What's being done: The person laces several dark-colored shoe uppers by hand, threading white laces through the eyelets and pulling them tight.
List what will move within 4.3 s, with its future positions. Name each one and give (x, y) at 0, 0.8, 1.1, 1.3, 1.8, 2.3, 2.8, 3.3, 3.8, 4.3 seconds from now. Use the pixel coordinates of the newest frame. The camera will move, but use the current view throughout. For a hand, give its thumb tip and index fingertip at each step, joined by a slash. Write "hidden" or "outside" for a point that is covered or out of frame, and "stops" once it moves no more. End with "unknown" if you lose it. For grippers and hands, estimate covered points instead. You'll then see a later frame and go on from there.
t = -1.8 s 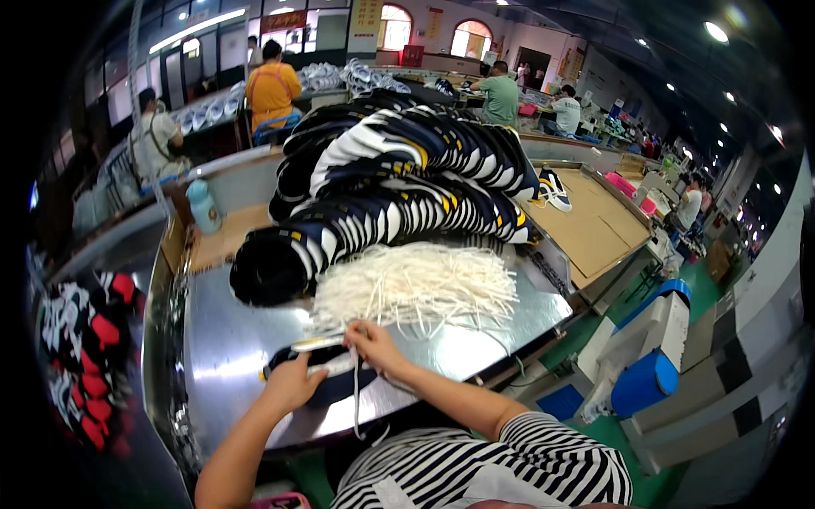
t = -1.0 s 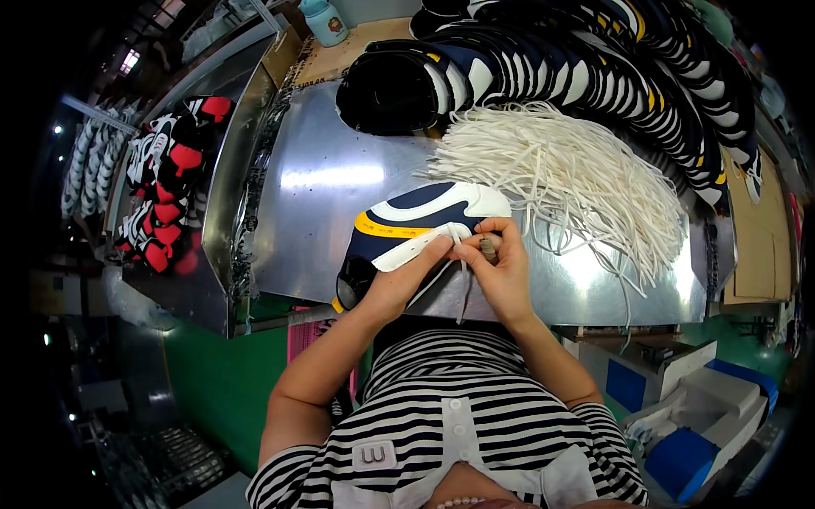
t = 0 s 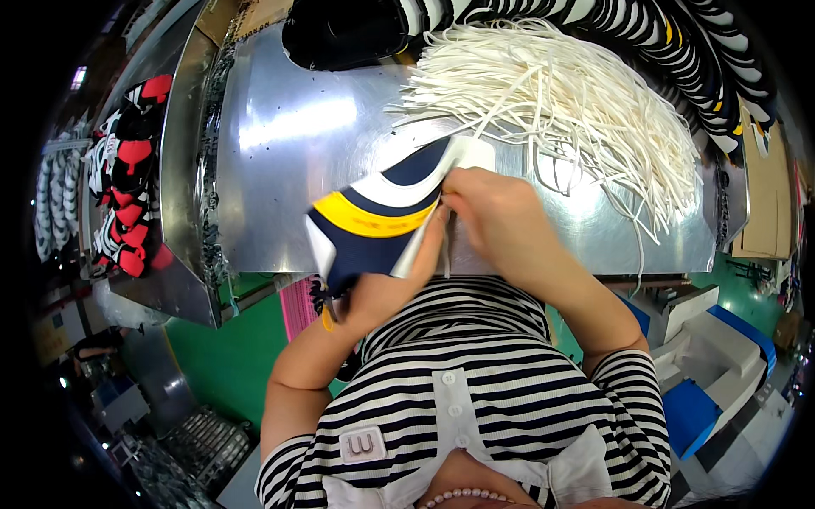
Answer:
navy and white shoe upper with yellow stripe: (385, 214) (390, 182) (373, 163) (332, 117) (398, 195) (403, 193) (418, 196) (401, 205) (401, 206) (399, 188)
white shoelace: (446, 248) (436, 220) (427, 203) (405, 190) (467, 211) (459, 175) (458, 175) (439, 180) (451, 165) (443, 257)
lacing hook tool: (495, 180) (509, 129) (454, 207) (464, 207) (493, 206) (488, 188) (464, 221) (481, 206) (499, 189) (518, 172)
left hand: (438, 220)/(440, 195) (416, 226)/(406, 192) (410, 209)/(407, 190) (337, 162)/(325, 140) (419, 222)/(420, 207) (447, 201)/(430, 203) (443, 219)/(437, 211) (427, 225)/(433, 205) (427, 226)/(443, 203) (421, 218)/(423, 218)
right hand: (454, 203)/(454, 190) (480, 130)/(487, 126) (423, 218)/(430, 219) (466, 312)/(468, 305) (464, 217)/(463, 198) (473, 194)/(482, 178) (476, 230)/(481, 226) (452, 231)/(456, 210) (452, 219)/(466, 197) (472, 183)/(506, 153)

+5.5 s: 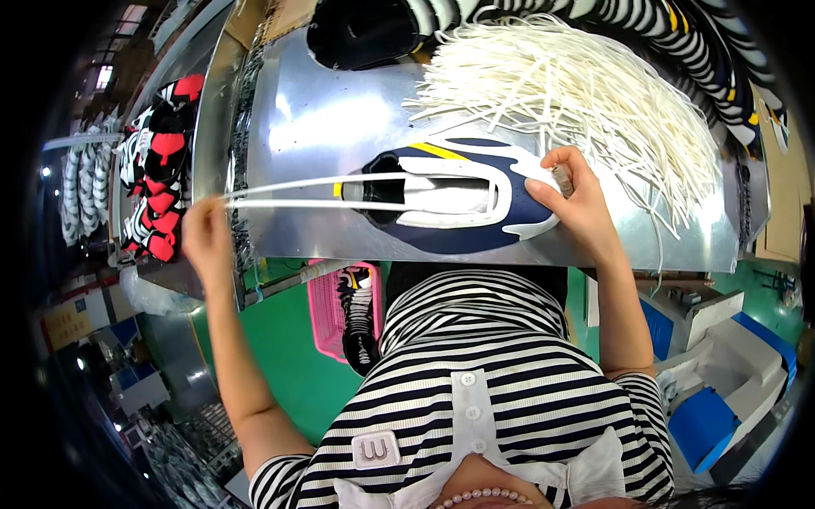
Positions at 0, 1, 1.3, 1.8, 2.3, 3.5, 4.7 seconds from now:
navy and white shoe upper with yellow stripe: (452, 195) (437, 185) (437, 181) (439, 179) (440, 183) (429, 183) (427, 185)
white shoelace: (344, 193) (469, 192) (466, 183) (469, 197) (481, 205) (462, 185) (465, 199)
lacing hook tool: (562, 178) (494, 177) (491, 185) (471, 189) hidden (492, 186) (520, 207)
left hand: (217, 206)/(217, 201) (462, 168)/(453, 189) (461, 178)/(454, 168) (450, 185)/(457, 192) (443, 181)/(442, 208) (444, 215)/(427, 198) (442, 234)/(429, 213)
right hand: (529, 185)/(547, 170) (472, 181)/(485, 148) (472, 186)/(486, 169) (478, 184)/(482, 165) (500, 173)/(506, 165) (491, 193)/(489, 173) (498, 214)/(503, 203)

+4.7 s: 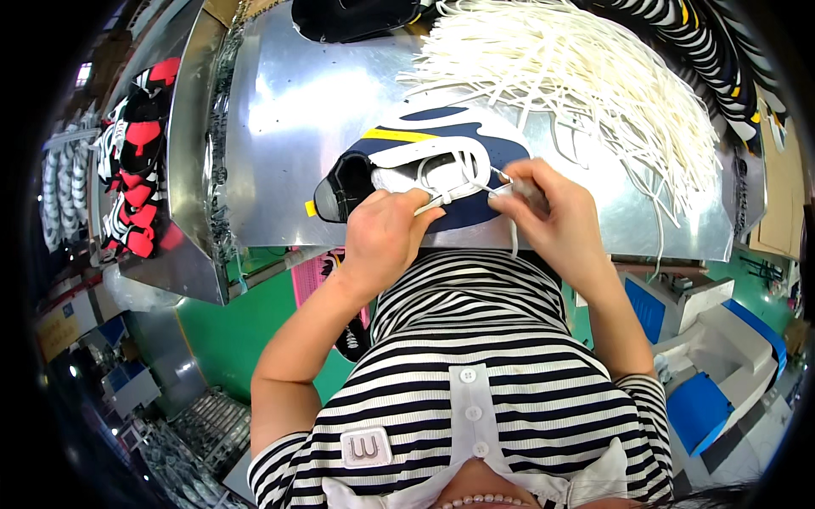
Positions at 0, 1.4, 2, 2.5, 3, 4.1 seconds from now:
navy and white shoe upper with yellow stripe: (423, 165) (451, 195) (433, 198) (434, 191) (452, 178) (428, 120)
white shoelace: (465, 181) (488, 197) (467, 202) (459, 197) (428, 184) (467, 140)
lacing hook tool: (525, 191) (547, 144) (489, 165) (463, 182) hidden hidden
left hand: (439, 219)/(426, 196) (456, 246)/(441, 197) (443, 192)/(419, 164) (438, 190)/(412, 161) (432, 199)/(426, 166) (447, 166)/(434, 147)
right hand: (501, 197)/(506, 185) (526, 140)/(519, 121) (466, 175)/(463, 157) (469, 192)/(477, 176) (448, 191)/(455, 170) (506, 271)/(512, 254)

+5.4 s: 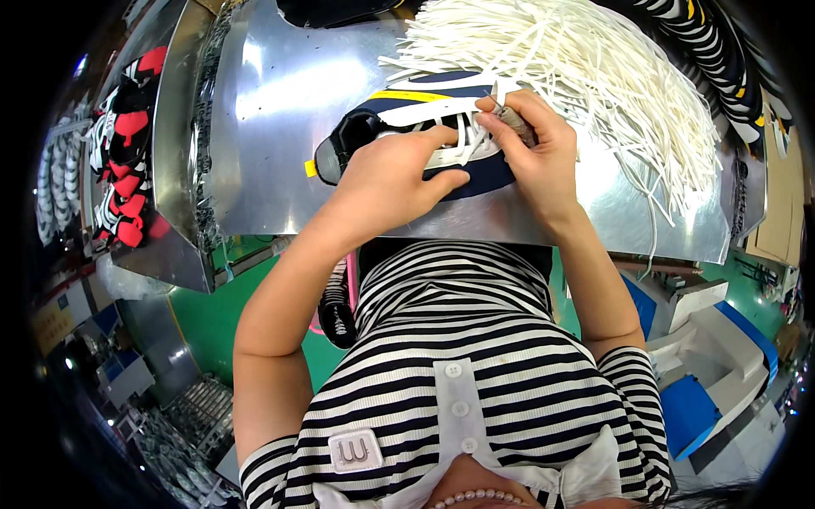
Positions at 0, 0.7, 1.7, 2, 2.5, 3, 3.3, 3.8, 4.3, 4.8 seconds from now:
navy and white shoe upper with yellow stripe: (427, 135) (438, 130) (417, 158) (412, 157) (410, 169) (401, 164) (404, 163) (409, 162) (410, 173) (406, 171)
white shoelace: (474, 127) (476, 119) (436, 196) (457, 176) (449, 174) (446, 168) (450, 160) (439, 174) stops
lacing hook tool: (512, 120) (512, 182) (495, 126) (487, 105) (480, 138) (457, 124) (471, 139) (467, 146) (463, 154) (451, 162)
left hand: (456, 180)/(448, 142) (464, 165)/(445, 153) (433, 199)/(423, 200) (440, 202)/(432, 195) (429, 171)/(399, 120) (433, 158)/(404, 120) (435, 161)/(406, 125) (422, 166)/(408, 129) (410, 178)/(401, 134) (411, 179)/(401, 135)
right hand: (480, 119)/(483, 108) (501, 183)/(506, 169) (461, 186)/(448, 166) (471, 105)/(464, 87) (445, 146)/(446, 142) (433, 131)/(434, 127) (454, 146)/(462, 135) (446, 168)/(448, 152) (476, 158)/(477, 150) (458, 170)/(467, 167)

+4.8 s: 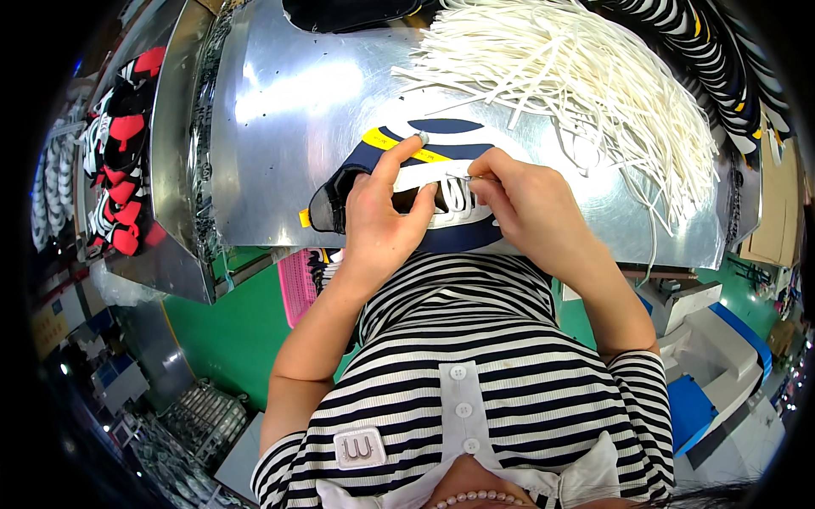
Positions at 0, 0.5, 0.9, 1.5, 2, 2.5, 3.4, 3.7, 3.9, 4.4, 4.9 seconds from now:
navy and white shoe upper with yellow stripe: (420, 185) (423, 183) (432, 187) (427, 176) (443, 171) (440, 167) (435, 168) (441, 163) (441, 165) (442, 192) (401, 185)
white shoelace: (455, 193) (458, 195) (444, 199) (462, 182) (461, 179) (462, 176) (461, 165) (467, 172) (474, 174) (478, 194) (437, 165)
lacing hook tool: (469, 178) (472, 177) (491, 168) (517, 157) (497, 217) (528, 221) (490, 213) (490, 210) (477, 210) (511, 127) (466, 112)
left hand: (425, 192)/(415, 147) (435, 191)/(420, 145) (432, 195)/(432, 151) (436, 188)/(426, 147) (431, 160)/(425, 133) (429, 227)/(415, 182) (449, 208)/(431, 188) (457, 222)/(455, 198) (454, 227)/(453, 198) (438, 249)/(428, 228) (339, 218)/(365, 190)
right hand: (476, 186)/(484, 183) (481, 183)/(489, 180) (450, 187)/(459, 162) (491, 156)/(495, 142) (458, 224)/(449, 215) (492, 225)/(488, 217) (484, 217)/(492, 207) (466, 209)/(476, 205) (483, 215)/(489, 210) (503, 132)/(507, 121) (453, 117)/(453, 104)

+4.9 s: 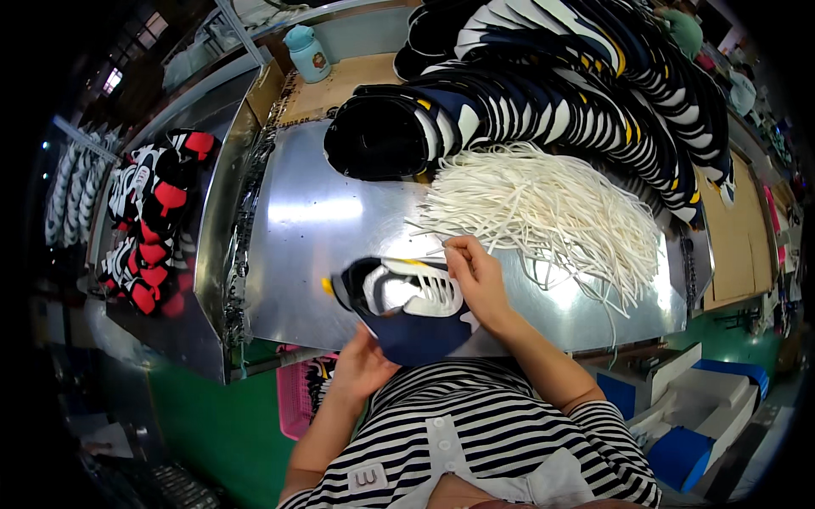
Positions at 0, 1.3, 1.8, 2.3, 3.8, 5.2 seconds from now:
navy and white shoe upper with yellow stripe: (410, 305) (264, 198) stops
white shoelace: (436, 291) (265, 199) stops
lacing hook tool: (456, 252) (523, 263) (513, 278) (505, 292) (453, 321) (461, 313)
navy and white shoe upper with yellow stripe: (379, 137) (381, 186) (413, 303) (406, 298) (399, 301) (400, 307)
white shoelace: hidden (479, 262) (632, 344) (468, 291) (436, 310) (436, 324)
left hand: (363, 327)/(382, 309) (436, 148)/(425, 139) (319, 323)/(358, 285) (328, 321)/(315, 294) (422, 304)/(432, 304) (427, 313)/(430, 305)
right hand: (446, 256)/(447, 246) (497, 263)/(496, 250) (677, 312)/(675, 313) (478, 296)/(478, 294) (435, 320)/(434, 318) (454, 315)/(459, 301)

